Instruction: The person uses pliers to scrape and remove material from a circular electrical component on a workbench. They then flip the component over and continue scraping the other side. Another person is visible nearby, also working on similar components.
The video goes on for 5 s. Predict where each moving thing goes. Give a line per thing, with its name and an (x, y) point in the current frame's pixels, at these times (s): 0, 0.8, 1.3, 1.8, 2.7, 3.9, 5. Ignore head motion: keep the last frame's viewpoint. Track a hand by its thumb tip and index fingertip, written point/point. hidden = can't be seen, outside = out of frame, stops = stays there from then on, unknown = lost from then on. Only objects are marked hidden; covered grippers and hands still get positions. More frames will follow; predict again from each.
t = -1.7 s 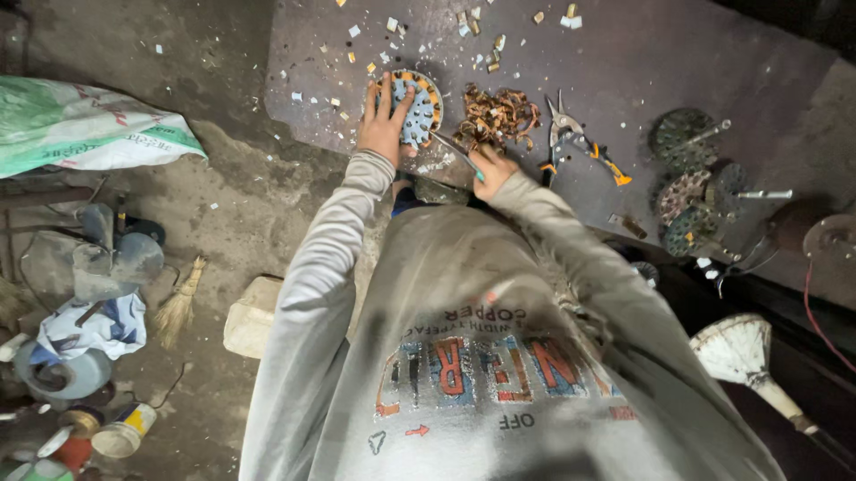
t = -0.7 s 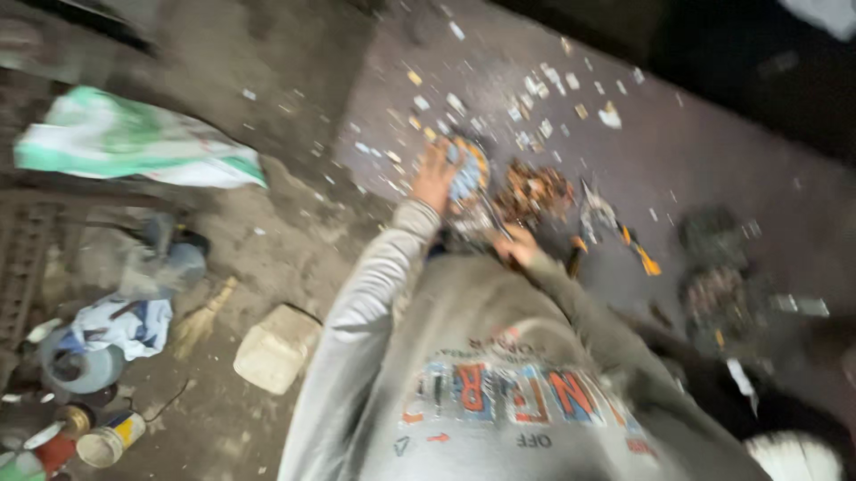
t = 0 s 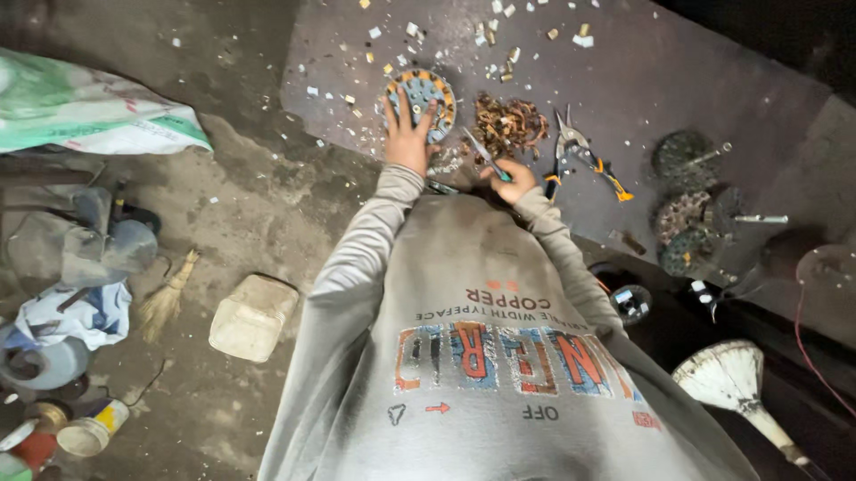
round blue-grey stator with copper coils: (420, 106) (417, 100) (419, 97) (420, 94) (422, 94) (421, 94) (423, 84)
teal-handled long-nose pliers: (486, 156) (480, 137) (475, 135) (461, 138) (465, 141) (462, 141) (481, 151)
left hand: (431, 150)/(436, 102) (435, 149)/(432, 144) (435, 144)/(413, 68) (425, 145)/(422, 68) (425, 146)/(422, 69) (419, 144)/(426, 69) (427, 139)/(436, 61)
right hand: (495, 180)/(486, 175) (494, 154)/(492, 141) (494, 149)/(488, 148) (477, 173)/(462, 160) (483, 165)/(479, 151) (474, 159)/(473, 145) (489, 173)/(483, 170)

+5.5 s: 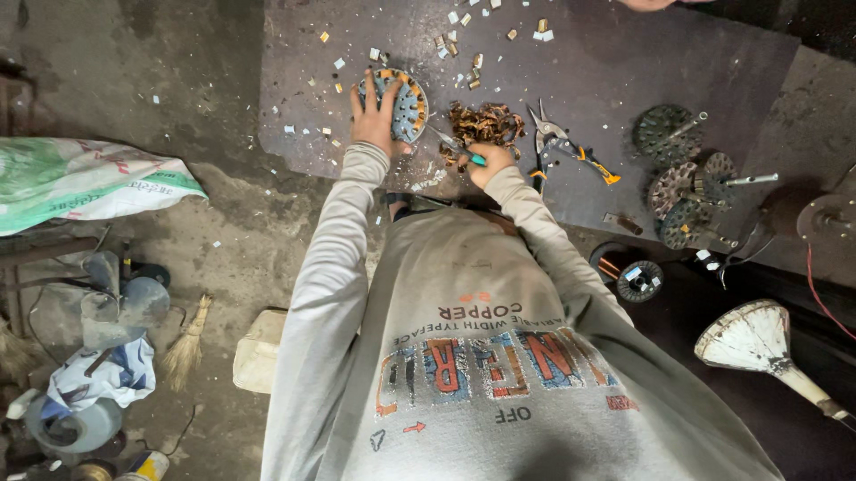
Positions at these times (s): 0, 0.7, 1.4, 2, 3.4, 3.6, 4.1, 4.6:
teal-handled long-nose pliers: (459, 147) (453, 143) (442, 157) (442, 160) (449, 156) (446, 158) (446, 165) (449, 149)
left hand: (408, 156)/(397, 78) (406, 157)/(370, 71) (405, 157)/(375, 70) (404, 162)/(385, 72) stops
right hand: (466, 161)/(463, 157) (464, 166)/(456, 165) (459, 176)/(451, 172) (457, 186)/(451, 178) (456, 186)/(450, 176) (451, 176)/(444, 163) (451, 193)/(447, 185) (459, 166)/(455, 153)

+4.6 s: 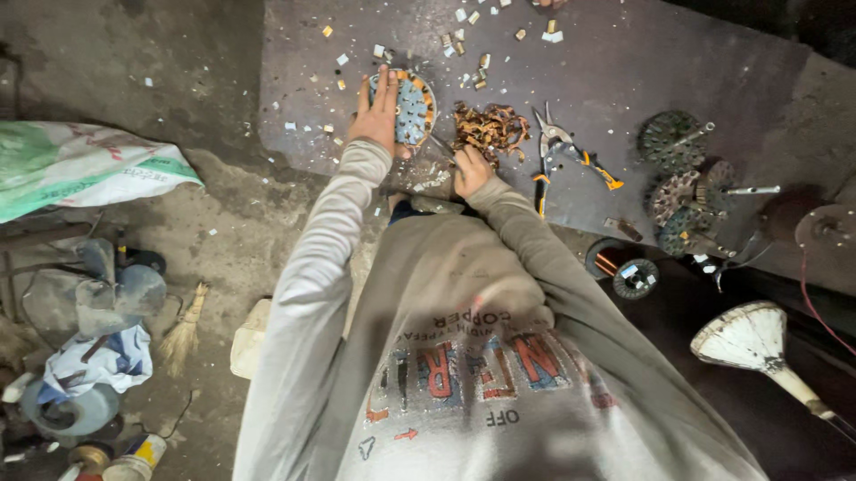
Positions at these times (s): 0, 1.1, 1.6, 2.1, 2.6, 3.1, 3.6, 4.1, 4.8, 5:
round blue-grey stator with copper coils: (401, 108) (400, 123) (398, 119) (400, 121) (399, 118) (402, 120) (409, 126) (398, 118) (397, 122) (407, 117)
teal-handled long-nose pliers: (451, 155) (456, 165) (457, 169) (448, 165) (443, 167) (452, 167) (447, 182) (422, 146) (466, 163) (466, 150)
left hand: (404, 164)/(388, 73) (403, 171)/(408, 91) (401, 171)/(407, 90) (402, 169)/(402, 85) (401, 170)/(402, 83) (402, 171)/(402, 85) (409, 175)/(407, 89) (401, 164)/(404, 77) (400, 166)/(401, 98) (401, 167)/(405, 91)
right hand: (461, 173)/(456, 159) (462, 180)/(463, 176) (464, 184)/(459, 183) (459, 198)/(450, 201) (454, 208)/(442, 201) (457, 197)/(452, 195) (458, 193)/(453, 178) (438, 167)/(435, 153) (468, 167)/(466, 152) (468, 166)/(463, 152)

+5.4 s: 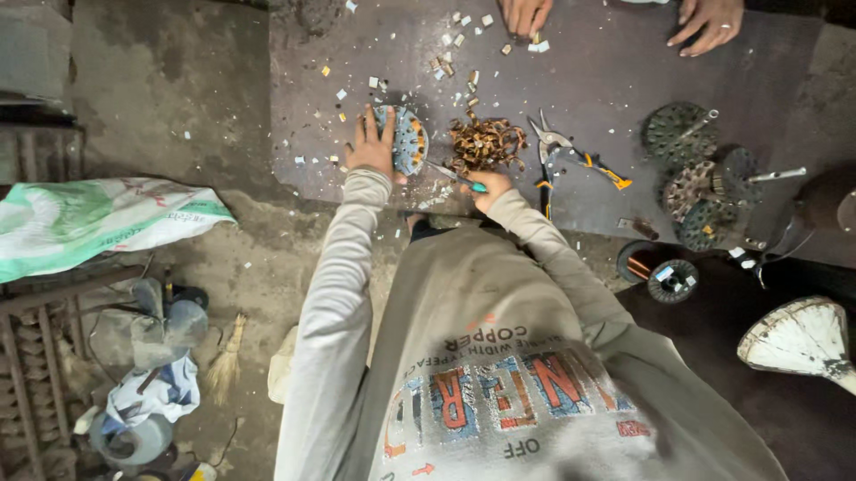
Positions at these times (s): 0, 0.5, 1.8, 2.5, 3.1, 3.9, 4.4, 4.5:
teal-handled long-nose pliers: (456, 176) (450, 199) (444, 167) (450, 176) (448, 175) (447, 177) (445, 182) (446, 184)
right hand: (461, 187)/(464, 177) (461, 191)/(456, 194) (458, 192)/(455, 189) (452, 185)/(458, 184) (450, 186)/(452, 188) (452, 185)/(454, 184) (449, 205)/(447, 201) (450, 196)/(449, 191)

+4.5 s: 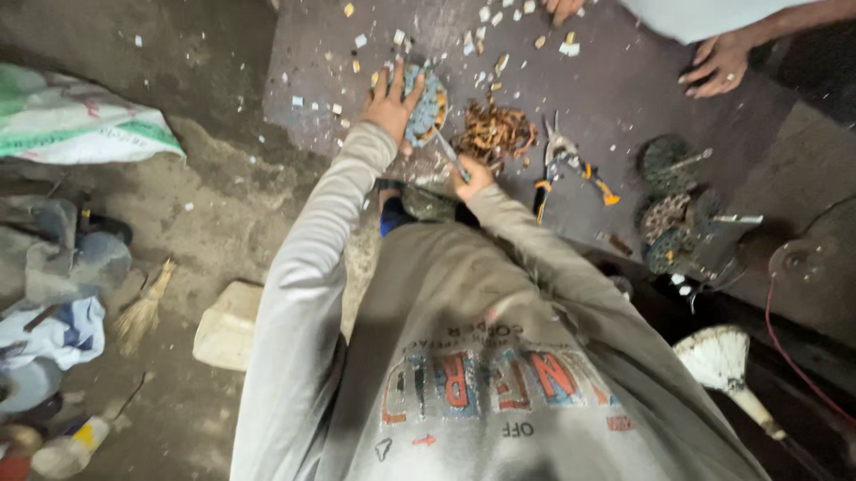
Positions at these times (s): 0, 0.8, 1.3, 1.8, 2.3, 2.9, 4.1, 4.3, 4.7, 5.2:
round blue-grey stator with copper coils: (415, 104) (416, 97) (420, 103) (415, 89) (417, 80) (413, 88) stops
teal-handled long-nose pliers: (452, 156) (460, 140) (465, 151) (444, 185) (480, 167) (415, 170) (401, 155) (399, 154) (407, 155) (404, 162)
left hand: (403, 152)/(419, 72) (404, 147)/(422, 67) (404, 148)/(424, 68) (389, 134)/(435, 62) (422, 132)/(431, 38) (387, 128)/(439, 64) (375, 128)/(441, 77) stops
right hand: (453, 170)/(453, 165) (464, 142)/(462, 160) (466, 166)/(466, 153) (456, 199)/(458, 187) (474, 188)/(466, 173) (416, 193)/(413, 180) (382, 185)/(380, 170) (384, 182)/(381, 171) (393, 185)/(390, 177) (393, 189)/(395, 176)

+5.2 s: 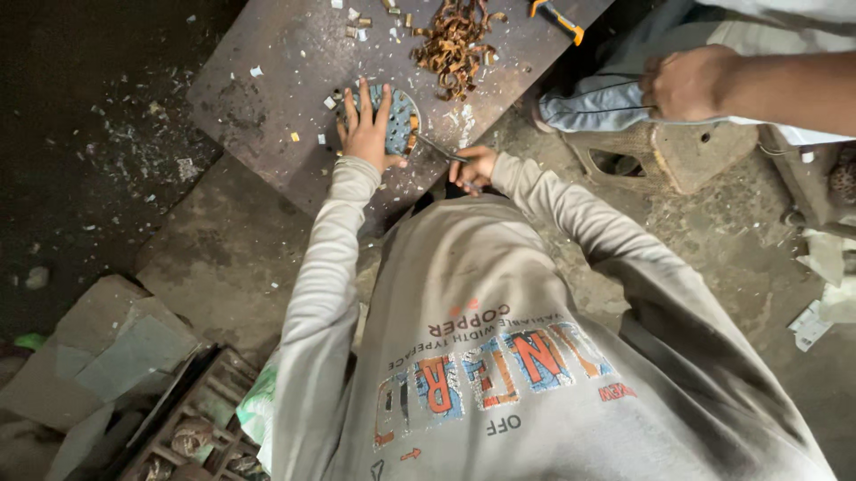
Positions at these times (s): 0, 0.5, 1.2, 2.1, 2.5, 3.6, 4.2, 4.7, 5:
teal-handled long-nose pliers: (445, 152) (440, 154) (438, 155) (438, 155) (463, 107) (453, 146) (446, 138) (441, 146) (442, 152)
left hand: (404, 167)/(387, 83) (401, 172)/(387, 88) (399, 168)/(388, 84) (394, 172)/(391, 89) (421, 142)/(394, 102) (409, 156)/(381, 86) (401, 164)/(391, 90) stops
right hand: (464, 176)/(454, 168) (462, 165)/(453, 153) (455, 170)/(443, 153) (466, 170)/(454, 154) (461, 126)/(453, 121) (473, 163)/(464, 158) (473, 167)/(460, 165) (461, 171)/(452, 164) (456, 178)/(449, 174)

